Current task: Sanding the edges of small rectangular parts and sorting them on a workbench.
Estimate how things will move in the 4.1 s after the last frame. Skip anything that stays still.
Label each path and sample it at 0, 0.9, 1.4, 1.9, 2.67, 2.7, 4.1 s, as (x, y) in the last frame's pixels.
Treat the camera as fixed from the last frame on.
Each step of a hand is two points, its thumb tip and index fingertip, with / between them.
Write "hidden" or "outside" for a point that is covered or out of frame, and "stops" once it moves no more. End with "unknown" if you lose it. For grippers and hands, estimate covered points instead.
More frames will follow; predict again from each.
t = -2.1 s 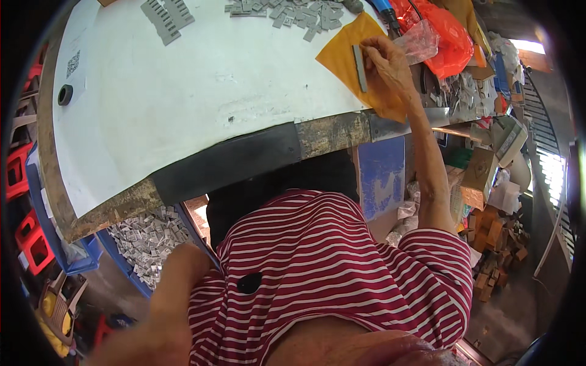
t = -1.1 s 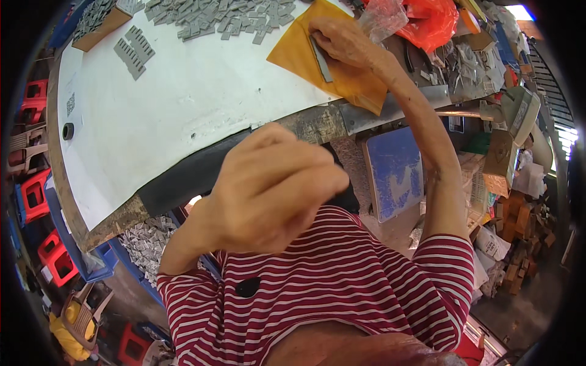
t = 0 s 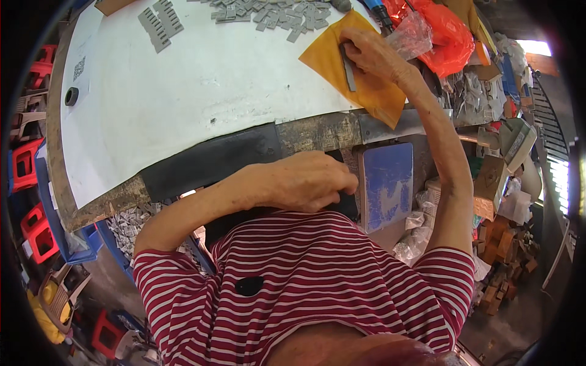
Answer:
tiny metal clip: hidden (327, 63) (308, 64) (304, 66) (299, 155) (299, 155) (292, 84)
left hand: (335, 201)/(345, 193) (315, 65)/(319, 52) (309, 71)/(312, 59) (304, 72)/(304, 64) (292, 35)/(282, 31) (291, 35)/(281, 31) (278, 79)/(281, 73)
right hand: (348, 46)/(344, 40) (336, 60)/(333, 66) (316, 60)/(317, 74) (314, 64)/(310, 73) (303, 150)/(302, 151) (303, 152)/(302, 152) (295, 81)/(299, 76)

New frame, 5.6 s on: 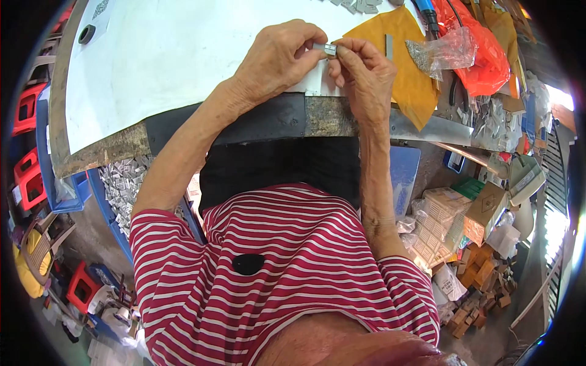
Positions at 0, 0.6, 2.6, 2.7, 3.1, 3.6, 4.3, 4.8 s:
small gray rectangular part: (324, 48) (321, 51) outside stops
pile of gray rectangular parts: (357, 5) (357, 5) (357, 5) (357, 5) (357, 5) (357, 5) outside outside
left hand: (321, 53)/(325, 41) (315, 52)/(319, 42) outside outside outside (293, 10)/outside outside outside
right hand: (341, 49)/(336, 45) (335, 48)/(331, 46) (329, 56)/(325, 53) (328, 56)/(324, 52) (323, 57)/(319, 54) (322, 59)/(318, 54) (362, 45)/(353, 41) outside

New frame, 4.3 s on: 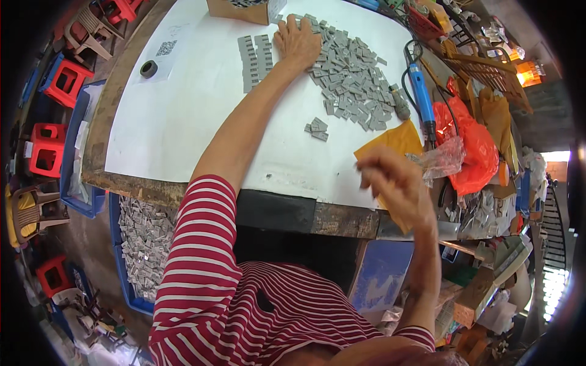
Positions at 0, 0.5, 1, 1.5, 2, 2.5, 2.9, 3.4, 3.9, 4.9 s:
pile of gray rectangular parts: (353, 75) (341, 77) (338, 77) (334, 72) (343, 84) (350, 94) (342, 106) (339, 119) (347, 114) (339, 126)
left hand: (317, 39)/(305, 25) (323, 42)/(309, 27) (315, 41)/(306, 30) (310, 38)/(294, 22) (317, 37)/(300, 21) (329, 55)/(324, 44) (319, 67)/(310, 45) (319, 83)/(310, 58) (322, 90)/(316, 69) (334, 94)/(327, 69)
right hand: (366, 169)/(361, 165) (305, 18)/(299, 15) (279, 19)/(282, 14) (296, 23)/(296, 17) (308, 33)/(300, 30) (316, 40)/(310, 34) (316, 51)/(311, 45) (317, 69)/(312, 58) (350, 41)/(346, 30) (340, 78)/(334, 72)

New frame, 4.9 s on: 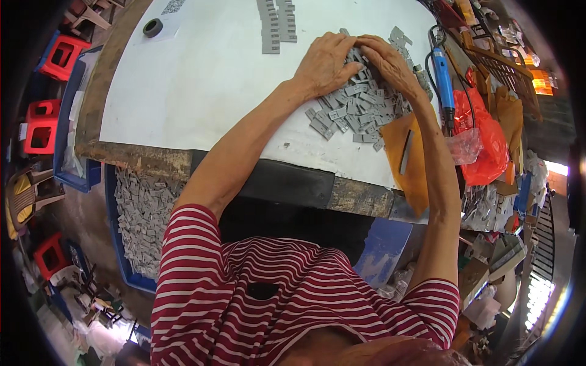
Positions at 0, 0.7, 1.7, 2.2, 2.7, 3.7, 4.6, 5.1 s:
pile of gray rectangular parts: (362, 99) (358, 87) stops
left hand: (359, 64)/(353, 38) (349, 29)/(332, 10) (318, 22)/(298, 6) (325, 35)/(312, 21) (326, 38)/(317, 35) (306, 54)/(295, 57) (321, 26)/(313, 12) (328, 10)/(318, 4)
right hand: (367, 50)/(359, 43) (388, 69)/(382, 58) (408, 126)/(404, 107) (416, 132)/(412, 115) (434, 127)/(428, 110) (366, 80)/(350, 49) (419, 181)/(420, 159) (406, 204)/(408, 186)

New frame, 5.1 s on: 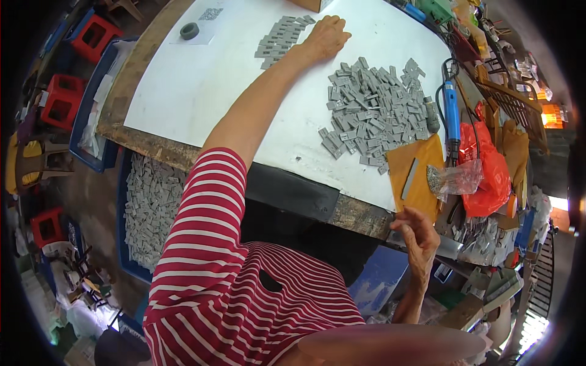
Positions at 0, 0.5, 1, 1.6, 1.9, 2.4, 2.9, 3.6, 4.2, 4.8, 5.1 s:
small gray rectangular part: hidden hidden hidden hidden hidden hidden hidden hidden (335, 139) (346, 151) (348, 164)
left hand: (348, 37)/(339, 31) (341, 30)/(332, 26) (331, 26)/(328, 21) (344, 36)/(347, 28) (339, 78)/(340, 64) (336, 119)/(343, 99) (331, 112)/(337, 95) (328, 123)/(332, 115) (328, 140)/(332, 132) (347, 155)/(352, 149) (347, 159)/(350, 153)
right hand: (403, 226)/(406, 209) (394, 231)/(395, 216) (387, 234)/(386, 222) (403, 239)/(404, 228) (433, 217)/(431, 210) (419, 183)/(420, 177) (418, 158)/(419, 152) (421, 159)/(420, 153) (414, 176)/(413, 175) (371, 174)/(368, 167) (366, 173)/(364, 165)

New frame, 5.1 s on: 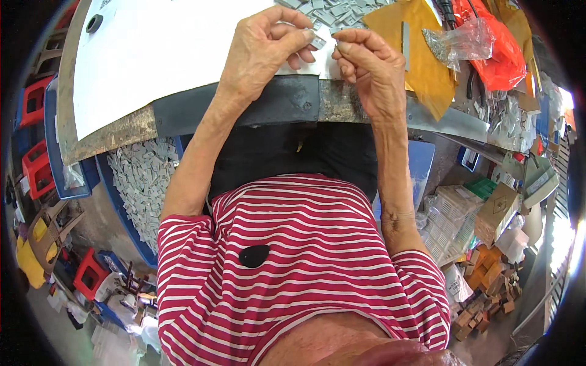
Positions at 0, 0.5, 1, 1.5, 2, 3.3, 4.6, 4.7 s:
small gray rectangular part: (316, 41) (317, 45) (319, 46) (319, 44) (322, 47) (292, 43) (158, 3) hidden
tiny metal clip: (335, 39) (323, 46) (324, 46) (323, 45) (326, 47) hidden hidden hidden
left hand: (311, 33)/(314, 28) (313, 36)/(315, 32) (313, 40)/(313, 34) (311, 38)/(316, 34) (313, 41)/(320, 38) (285, 49)/(286, 37) (163, 5)/outside (183, 3)/outside
right hand: (345, 44)/(339, 37) (331, 48)/(329, 42) (331, 46)/(330, 43) (330, 43)/(328, 40) (333, 45)/(330, 45) (325, 41)/(316, 40) (348, 69)/(338, 64) (355, 72)/(345, 66)

